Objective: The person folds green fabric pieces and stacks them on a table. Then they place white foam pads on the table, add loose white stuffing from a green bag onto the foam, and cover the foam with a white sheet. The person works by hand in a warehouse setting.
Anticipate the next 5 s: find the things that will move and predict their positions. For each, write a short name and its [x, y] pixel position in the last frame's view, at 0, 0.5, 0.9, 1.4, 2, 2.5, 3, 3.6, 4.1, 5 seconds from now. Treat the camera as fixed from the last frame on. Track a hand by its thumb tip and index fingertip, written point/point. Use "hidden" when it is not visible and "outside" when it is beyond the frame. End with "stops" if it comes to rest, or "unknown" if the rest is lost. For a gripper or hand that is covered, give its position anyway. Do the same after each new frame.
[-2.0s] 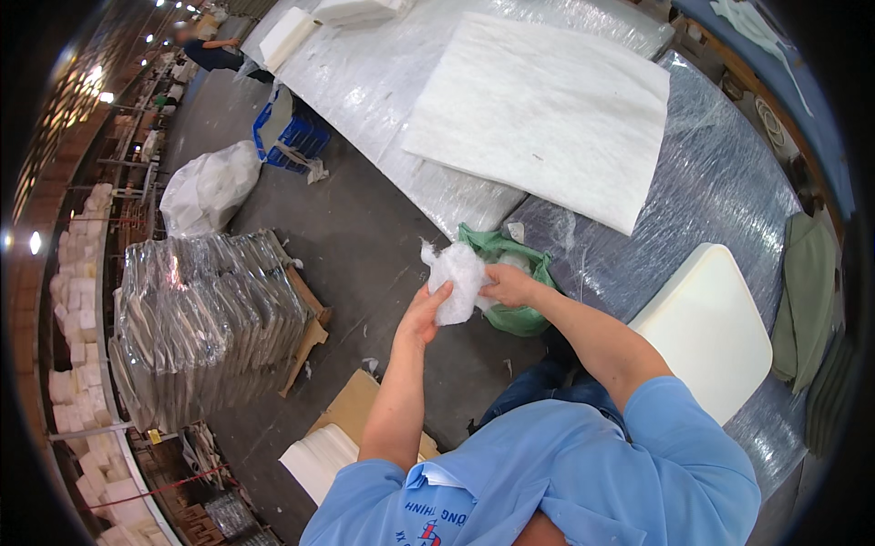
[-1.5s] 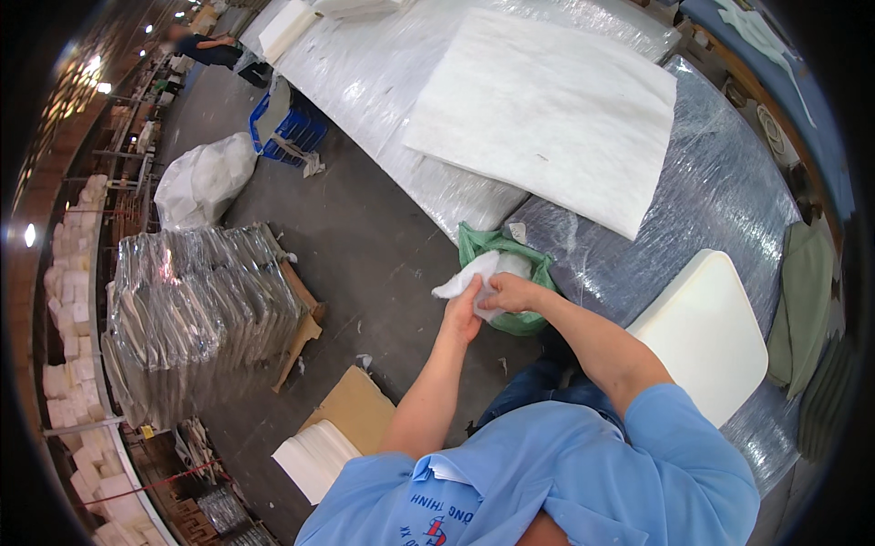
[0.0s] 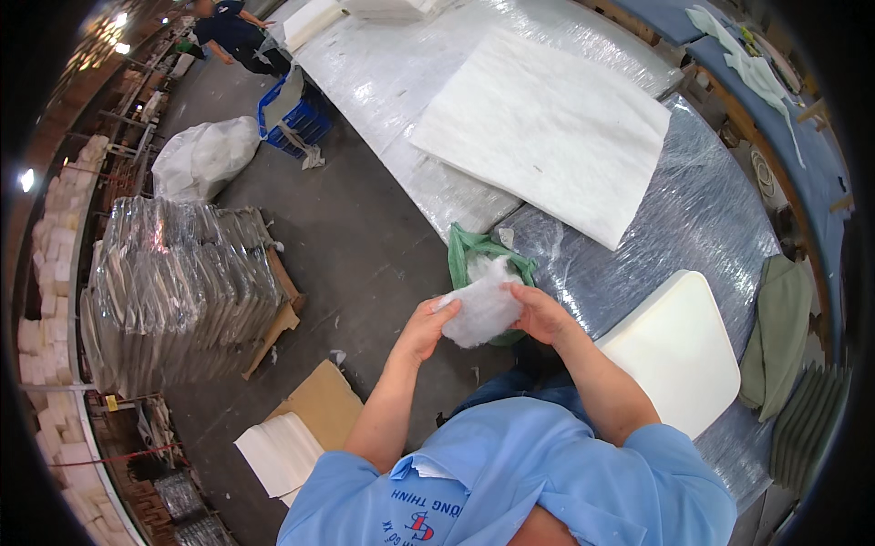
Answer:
white stuffing wad: [480, 310] [480, 320] [480, 322] [474, 346] [431, 319] [438, 305] [492, 290] [553, 304] [608, 357] [665, 394]
left hand: [460, 303]/[467, 298] [474, 315]/[476, 314] [477, 311]/[478, 313] [467, 321]/[475, 324] [410, 309]/[421, 306] [412, 294]/[426, 290] [487, 296]/[488, 287] [548, 306]/[548, 290] [597, 354]/[597, 341] [634, 329]/[627, 327]
right hand: [511, 286]/[495, 288] [478, 303]/[478, 299] [476, 283]/[477, 293] [496, 261]/[489, 281] [477, 275]/[478, 265] [482, 281]/[476, 263] [498, 299]/[495, 283] [549, 318]/[548, 302] [613, 384]/[611, 375] [673, 390]/[669, 384]

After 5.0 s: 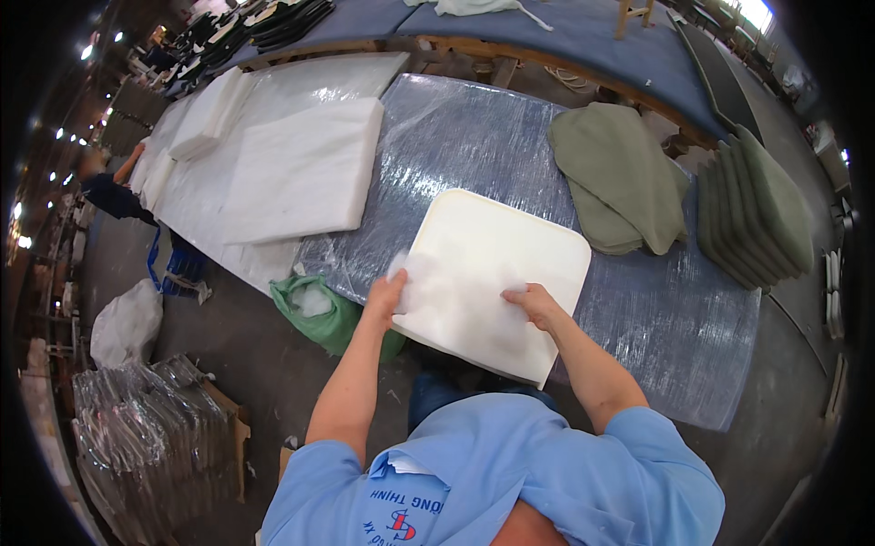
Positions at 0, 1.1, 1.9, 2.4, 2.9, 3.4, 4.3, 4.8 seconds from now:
white stuffing wad: [500, 303] [490, 287] [444, 211] [444, 200] [445, 197] [441, 192] stops
left hand: [407, 269]/[412, 273] [481, 296]/[483, 286] [456, 266]/[453, 247] [478, 245]/[470, 220] [476, 248]/[465, 220] [469, 220]/[462, 199] [482, 225]/[472, 197] [482, 224]/[472, 196]
right hand: [501, 294]/[501, 292] [507, 269]/[496, 278] [464, 199]/[471, 199] [462, 197]/[467, 198] [469, 231]/[466, 208] [470, 238]/[466, 208] [443, 199]/[452, 202] [474, 147]/[480, 151]

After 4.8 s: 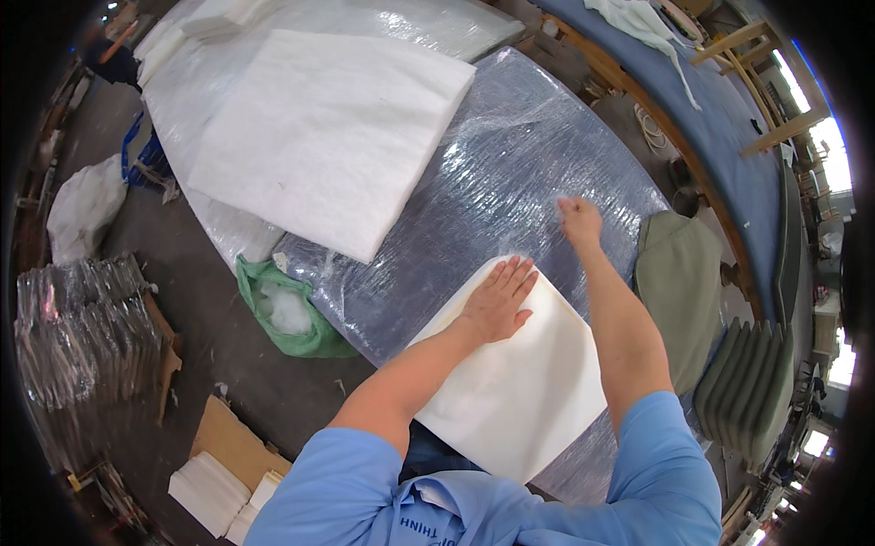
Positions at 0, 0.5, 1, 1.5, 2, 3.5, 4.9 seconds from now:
white stuffing wad: [503, 265] [468, 296] stops
small white stuffing tuft: hidden hidden [458, 387] [457, 362] [481, 406] [572, 412] [571, 388]
left hand: [530, 311]/[534, 270] [513, 240]/[503, 249] [526, 264]/[527, 236] [455, 381]/[444, 366] [482, 418]/[488, 396] [431, 359]/[419, 330] [568, 380]/[559, 382]
right hand: [558, 200]/[560, 205] [557, 366]/[553, 375] [566, 362]/[557, 371] [560, 365]/[548, 370] [507, 423]/[495, 417] [582, 412]/[576, 415] [565, 388]/[561, 388]

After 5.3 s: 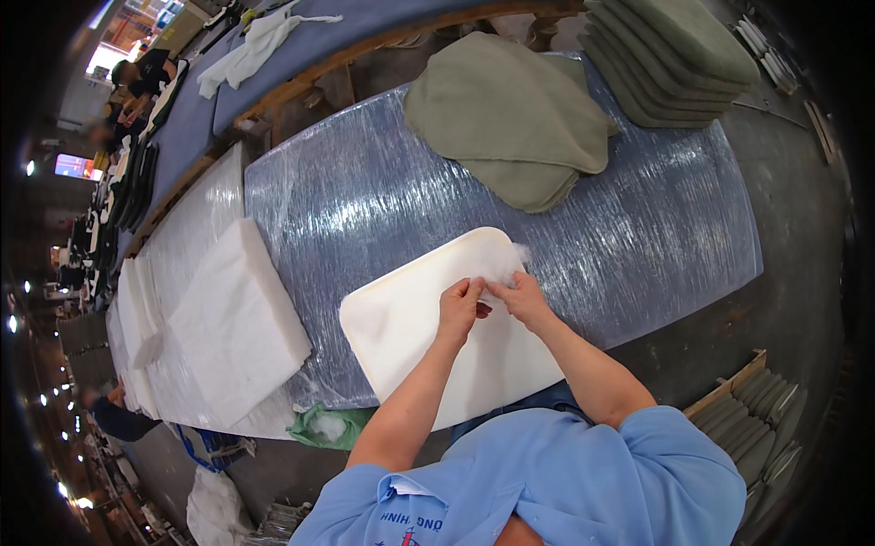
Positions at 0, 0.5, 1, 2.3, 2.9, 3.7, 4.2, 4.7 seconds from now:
small white stuffing tuft: [499, 273] [490, 291] [500, 271] [499, 236] [501, 244] [497, 253] [501, 250] [497, 243]
left hand: [480, 277]/[486, 288] [476, 284]/[483, 288] [485, 271]/[487, 278] [513, 271]/[509, 239] [514, 272]/[510, 240] [509, 231]/[507, 228] [502, 315]/[489, 278] [514, 289]/[501, 256]
right hand: [490, 285]/[491, 281] [492, 301]/[494, 297] [501, 262]/[503, 267] [502, 213]/[511, 219] [493, 222]/[502, 225] [581, 300]/[574, 297] [524, 228]/[521, 231] [491, 220]/[496, 220]

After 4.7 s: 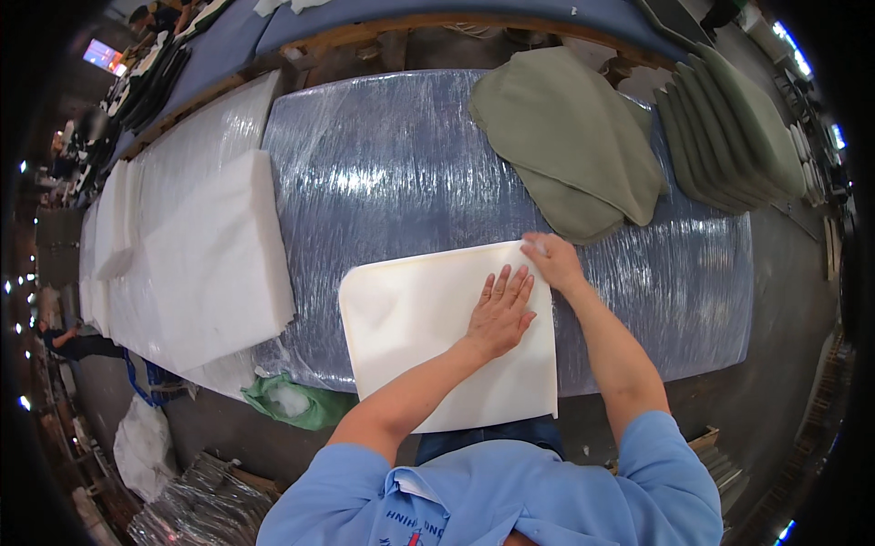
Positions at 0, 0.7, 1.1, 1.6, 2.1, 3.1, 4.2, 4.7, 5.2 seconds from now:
white batting sheet: [216, 266] [216, 266] [216, 266] [216, 266] [216, 266] [216, 266] [223, 263] [227, 259] [218, 248]
left hand: [532, 314]/[530, 276] [535, 307]/[536, 272] [530, 261]/[533, 237] [525, 266]/[527, 238] [544, 289]/[545, 253] [289, 402]/[284, 398] [274, 327]/[267, 321] [264, 308]/[263, 304] [152, 289]/[156, 284]
right hand: [530, 238]/[532, 239] [540, 231]/[543, 250] [548, 271]/[539, 256] [559, 296]/[553, 271] [567, 293]/[566, 308] [404, 396]/[391, 364] [395, 383]/[392, 355] [393, 385]/[393, 355] [282, 365]/[266, 339]

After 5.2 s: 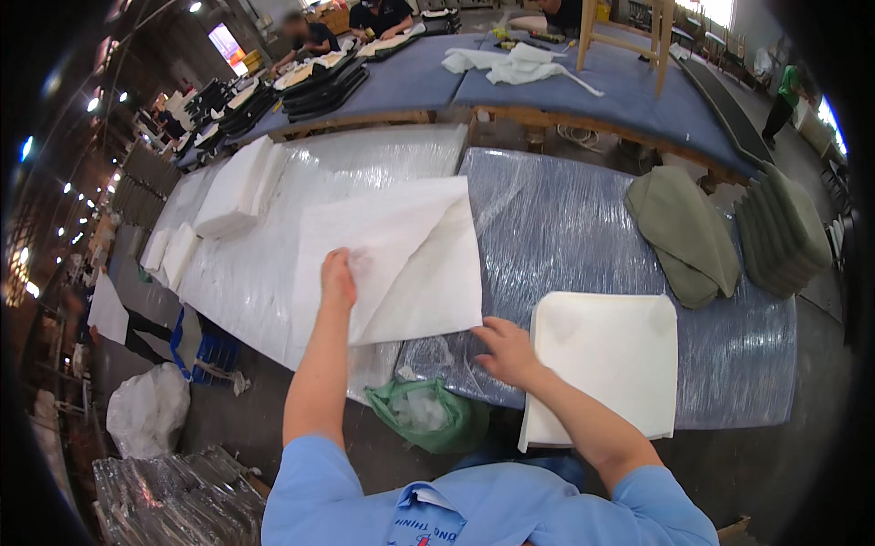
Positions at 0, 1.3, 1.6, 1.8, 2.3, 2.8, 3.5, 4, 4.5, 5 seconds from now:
white batting sheet: [383, 253] outside outside outside outside [504, 526] [599, 328] [596, 321] [592, 347] [594, 339]
left hand: [344, 245]/[347, 243] outside outside outside outside outside [511, 260]/[502, 257] [522, 219]/[511, 217] [526, 339]/[529, 353] [543, 380]/[532, 383]
right hand: [478, 357]/[475, 328] outside outside outside outside/[516, 543] [680, 485]/[681, 477] [765, 242]/[760, 237] [693, 216]/[694, 212] [675, 343]/[674, 350] [668, 376]/[678, 370]

